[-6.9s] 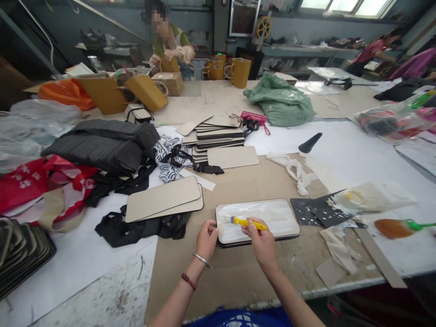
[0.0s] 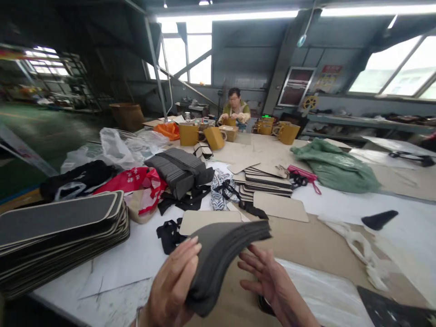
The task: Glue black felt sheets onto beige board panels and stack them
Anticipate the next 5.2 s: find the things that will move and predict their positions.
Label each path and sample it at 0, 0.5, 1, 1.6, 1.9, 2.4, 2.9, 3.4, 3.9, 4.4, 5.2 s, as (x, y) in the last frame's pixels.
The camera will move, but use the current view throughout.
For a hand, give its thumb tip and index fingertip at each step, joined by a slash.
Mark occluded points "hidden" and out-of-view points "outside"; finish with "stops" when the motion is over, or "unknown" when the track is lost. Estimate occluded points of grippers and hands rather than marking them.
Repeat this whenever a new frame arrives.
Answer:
stack of black felt sheets: (219, 254) (204, 283) (197, 284) (204, 287) (204, 286) (193, 274) (190, 266) stops
black felt sheet: hidden hidden hidden (177, 288) (175, 290) (137, 289) outside outside (321, 293) (313, 292) (308, 291)
left hand: (196, 287)/(202, 267) outside (197, 297)/(189, 278) (176, 291)/(188, 283) (172, 294)/(182, 295) (129, 284)/(139, 282) (219, 315)/(225, 319) (283, 313)/(276, 314) (278, 267)/(271, 277) (269, 263)/(268, 271) (270, 265)/(268, 273)
right hand: (267, 252)/(246, 252) (222, 259)/(209, 263) (200, 271)/(199, 273) (200, 281)/(204, 271) (198, 283)/(202, 273) (198, 269)/(206, 254) (272, 279)/(260, 286) outside/(362, 323) (369, 299)/(380, 320) (353, 300)/(368, 320) (352, 300)/(362, 318)

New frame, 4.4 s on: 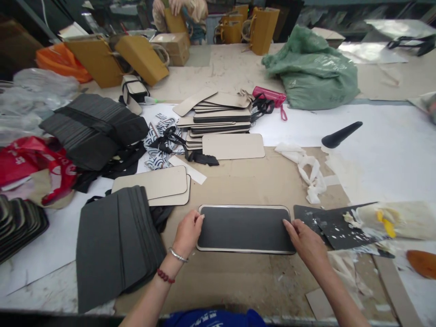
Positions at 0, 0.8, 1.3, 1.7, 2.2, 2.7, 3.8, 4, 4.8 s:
left hand: (202, 215)/(200, 223) (204, 217)/(200, 224) (203, 217)/(200, 224) (202, 217)/(200, 224) (202, 216)/(199, 223) (202, 218)/(199, 223) (229, 231)/(228, 210) (229, 231)/(228, 210) (203, 228)/(198, 210)
right hand: (284, 223)/(292, 235) (283, 223)/(289, 233) (283, 223)/(288, 232) (283, 222)/(288, 231) (282, 221)/(287, 232) (281, 221)/(288, 232) (261, 220)/(272, 206) (238, 226)/(244, 204) (293, 237)/(289, 227)

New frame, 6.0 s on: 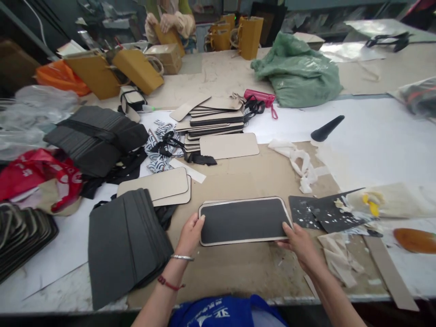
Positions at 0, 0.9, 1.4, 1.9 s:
black felt sheet: (243, 221) (240, 220) (254, 213) (270, 205)
beige board panel: (243, 222) (240, 222) (254, 215) (270, 207)
left hand: (207, 215)/(206, 221) (260, 264)/(266, 246) (256, 252)/(258, 236) (204, 216)/(216, 215)

